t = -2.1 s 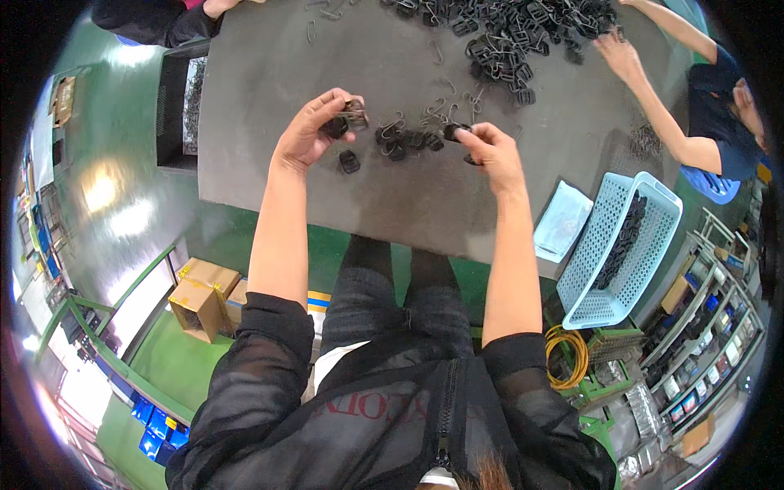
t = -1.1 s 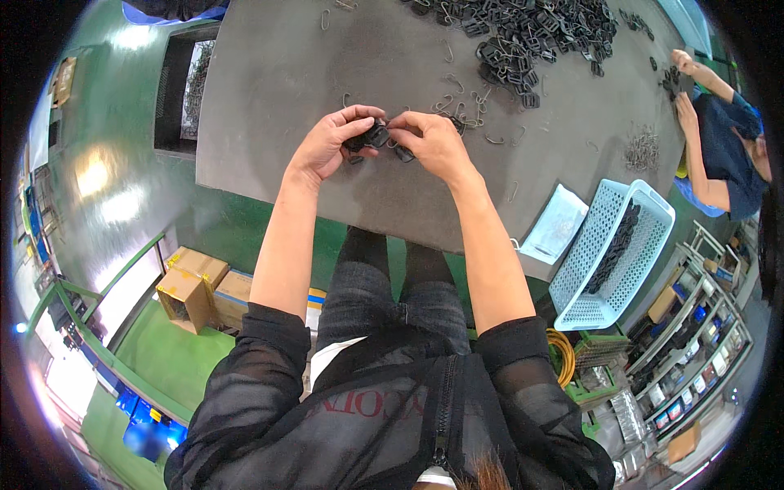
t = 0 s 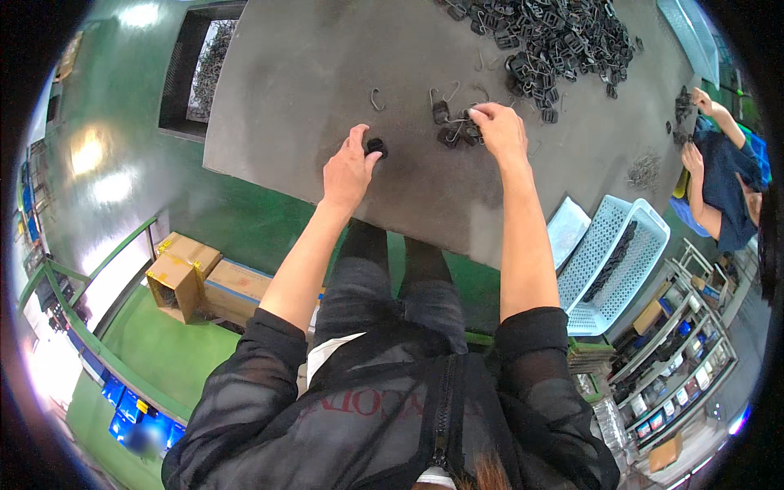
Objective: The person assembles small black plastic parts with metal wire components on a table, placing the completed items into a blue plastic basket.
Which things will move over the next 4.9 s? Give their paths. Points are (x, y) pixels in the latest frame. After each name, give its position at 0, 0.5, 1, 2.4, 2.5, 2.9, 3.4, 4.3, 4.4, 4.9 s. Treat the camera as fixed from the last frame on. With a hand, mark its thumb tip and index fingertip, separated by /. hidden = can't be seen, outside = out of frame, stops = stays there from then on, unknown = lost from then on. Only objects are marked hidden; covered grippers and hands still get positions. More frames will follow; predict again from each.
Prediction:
handful of black plastic buckles: (360, 151) (362, 165) (489, 175) hidden hidden hidden hidden hidden hidden hidden
black plastic buckle: (472, 116) (521, 147) (565, 181) hidden hidden hidden hidden hidden hidden hidden
black plastic buckle: hidden hidden hidden (429, 150) (427, 143) (442, 168) (459, 200) (466, 195) (469, 193) (479, 188)
black plastic buckle: hidden hidden hidden (507, 138) (509, 152) (512, 178) (521, 197) (520, 192) (523, 191) (533, 188)
black plastic buckle: hidden hidden hidden (474, 134) (474, 134) (469, 133) (494, 178) (495, 177) (497, 176) (508, 170)
left hand: (375, 152)/(365, 134) (376, 154)/(380, 158) (503, 155)/(503, 158) (438, 131)/(434, 111) (440, 128)/(439, 115) (463, 139)/(451, 128) (487, 174)/(479, 177) (485, 172)/(483, 174) (487, 171)/(483, 174) (499, 167)/(496, 169)
right hand: (471, 111)/(482, 102) (446, 124)/(458, 112) (563, 179)/(557, 187) (512, 137)/(517, 132) (515, 154)/(519, 150) (519, 177)/(523, 172) (527, 200)/(528, 193) (527, 197)/(530, 191) (530, 196)/(530, 189) (533, 187)/(533, 178)

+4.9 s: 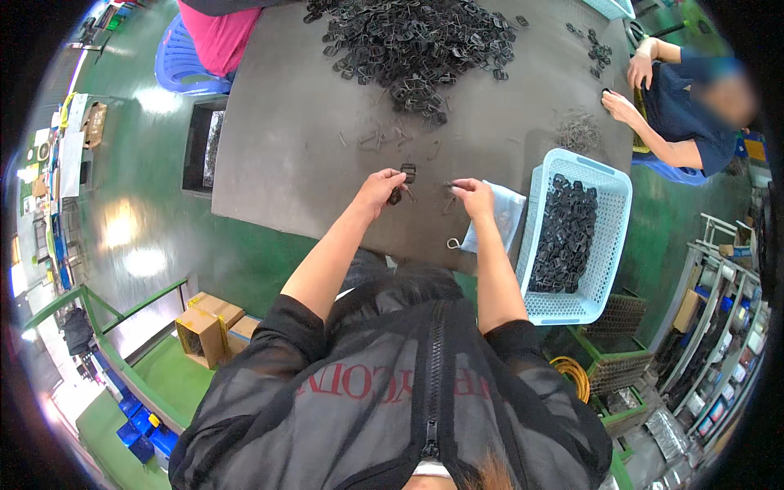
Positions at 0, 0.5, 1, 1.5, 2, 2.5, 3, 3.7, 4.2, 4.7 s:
black plastic buckle: (394, 196) (393, 197) (404, 201) (410, 186) hidden hidden hidden hidden hidden hidden
black plastic buckle: (453, 186) (451, 177) (422, 177) (445, 178) (480, 188) (563, 270) hidden hidden hidden hidden
bunch of metal wire hooks: (386, 136) (386, 136) (386, 136) (386, 136) (386, 136) (386, 136) (382, 141) (339, 147) (329, 138) (305, 132)
left hand: (404, 174)/(406, 177) (403, 175)/(403, 179) (414, 184)/(416, 181) (402, 183)/(406, 172) (416, 185)/(423, 174) (466, 186)/(471, 160) (445, 160)/(442, 133) (410, 190)/(415, 173) (382, 119)/(374, 96) (351, 150)/(358, 127)
right hand: (451, 184)/(452, 179) (458, 177)/(459, 173) (424, 168)/(428, 169) (451, 174)/(453, 176) (487, 188)/(488, 185) (564, 270)/(565, 271) (537, 272)/(539, 270) (564, 269)/(574, 263) (554, 261)/(560, 253) (557, 245)/(563, 238)

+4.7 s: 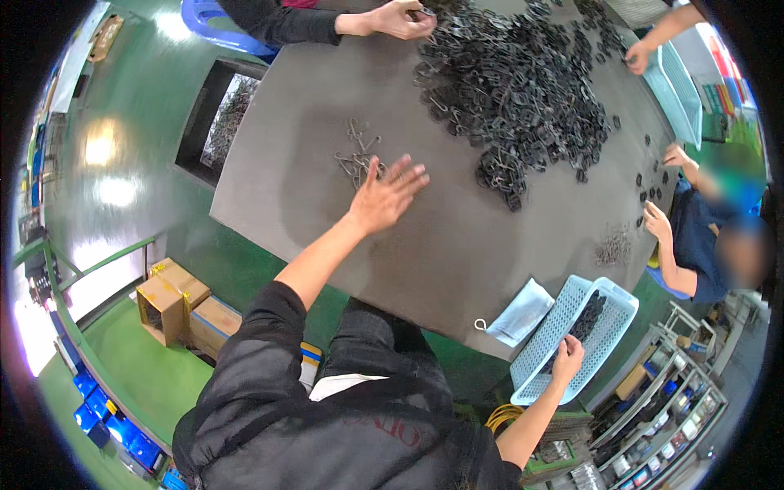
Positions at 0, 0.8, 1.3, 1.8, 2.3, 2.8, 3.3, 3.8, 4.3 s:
clump of black buckles and wire hooks: (502, 175) (502, 175) (477, 230) (474, 232) (483, 252) (465, 243) (465, 243) (465, 243) (461, 238)
few black plastic buckles: hidden hidden hidden hidden hidden (508, 251) (540, 277) (517, 267) (470, 250)
few black plastic buckles: hidden hidden hidden hidden hidden hidden (509, 211) (460, 198) (432, 213)
left hand: (408, 199)/(427, 177) (255, 118)/(257, 96) (428, 188)/(439, 171) (470, 217)/(471, 211) (483, 221)/(501, 211) (474, 195)/(472, 188) (505, 209)/(496, 210) (468, 191)/(472, 197) (434, 214)/(429, 204)
right hand: (562, 344)/(568, 338) (506, 214)/(518, 203) (471, 232)/(479, 224) (487, 240)/(490, 234) (508, 257)/(503, 254) (515, 255)/(515, 253) (556, 274)/(549, 268) (522, 259)/(515, 260) (468, 252)/(480, 247)

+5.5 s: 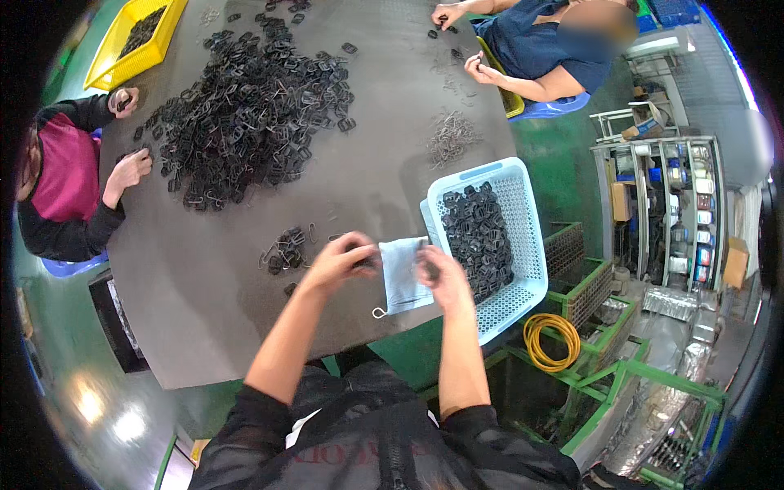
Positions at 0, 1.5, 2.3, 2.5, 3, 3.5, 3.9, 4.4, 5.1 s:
clump of black buckles and wire hooks: (287, 250) (257, 268) (255, 269) (255, 269) (269, 268) (261, 274) (273, 273) hidden hidden
few black plastic buckles: hidden (329, 239) (335, 230) (329, 228) (326, 231) (316, 246) (339, 247) (411, 260) (486, 273)
left hand: (370, 247)/(370, 249) (243, 261)/(233, 257) (232, 265)/(241, 271) (231, 262)/(238, 265) (264, 264)/(265, 266) (237, 271)/(243, 275) (274, 275)/(263, 277) (393, 279)/(393, 268) (373, 241)/(364, 208)
right hand: (429, 248)/(421, 251) (331, 238)/(334, 227) (337, 214)/(332, 220) (318, 217)/(318, 223) (322, 231)/(324, 236) (308, 232)/(306, 230) (331, 227)/(321, 237) (387, 238)/(364, 237) (484, 271)/(483, 268)

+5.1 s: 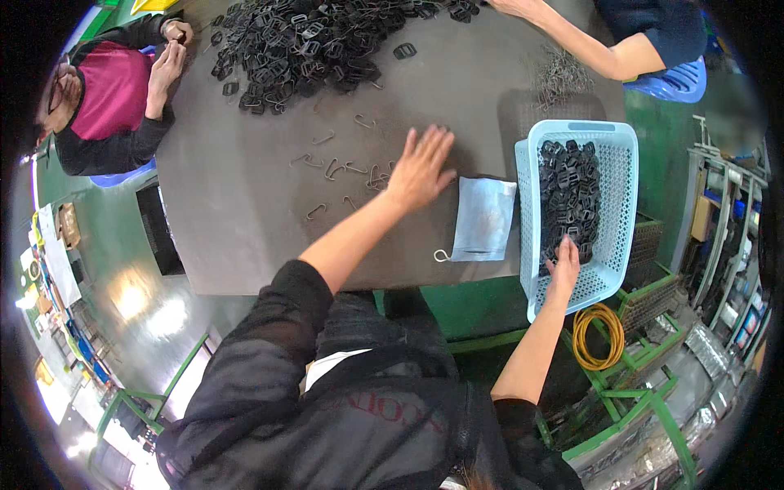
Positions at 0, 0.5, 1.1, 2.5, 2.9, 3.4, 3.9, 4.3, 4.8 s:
bunch of metal wire hooks: (365, 174) (321, 163) (231, 195) hidden hidden hidden hidden hidden hidden
clump of black buckles and wire hooks: hidden hidden hidden (285, 94) (317, 82) (330, 143) (336, 164) stops
few black plastic buckles: hidden hidden hidden hidden hidden (399, 129) (385, 149) (375, 80) (412, 103)
left hand: (453, 173)/(449, 134) (368, 139)/(355, 109) (343, 130)/(322, 103) (216, 174)/(210, 161) (292, 76)/(284, 67) (292, 135)/(295, 146) (331, 109)/(316, 94) (300, 105)/(297, 102) (292, 110)/(293, 119)
right hand: (565, 240)/(564, 236) (553, 235)/(547, 233) (557, 230)/(552, 227) (439, 125)/(442, 110) (329, 104)/(350, 67) (387, 136)/(390, 125) (394, 147)/(393, 137) (377, 88)/(383, 63) (402, 104)/(404, 95)

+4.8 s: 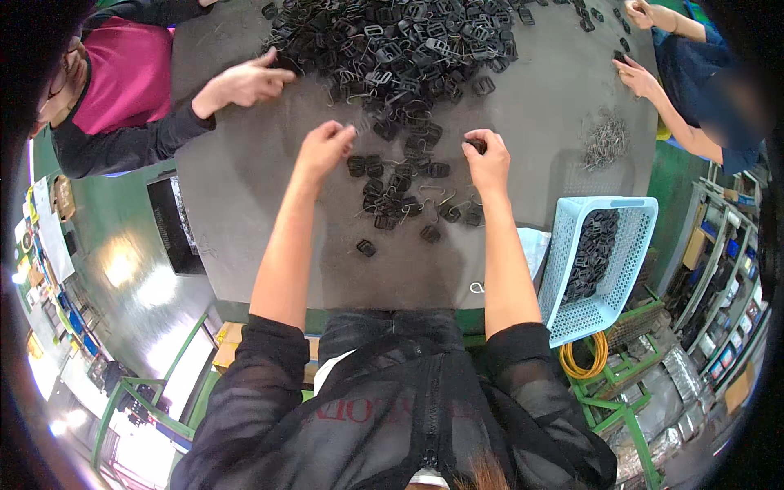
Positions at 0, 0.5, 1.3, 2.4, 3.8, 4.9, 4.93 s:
few black plastic buckles: (477, 145) (414, 157) (446, 181) (489, 156) (585, 280) hidden hidden
left hand: (354, 130)/(350, 137) (393, 153)/(397, 146) (363, 140)/(350, 123) (333, 143)/(314, 135) (402, 163)/(386, 156) (416, 210)/(422, 208) (404, 205)/(411, 206)
right hand: (466, 143)/(469, 134) (425, 159)/(415, 145) (439, 186)/(439, 177) (481, 134)/(472, 143) (576, 272)/(599, 267) (482, 199)/(479, 199) (469, 195)/(468, 197)

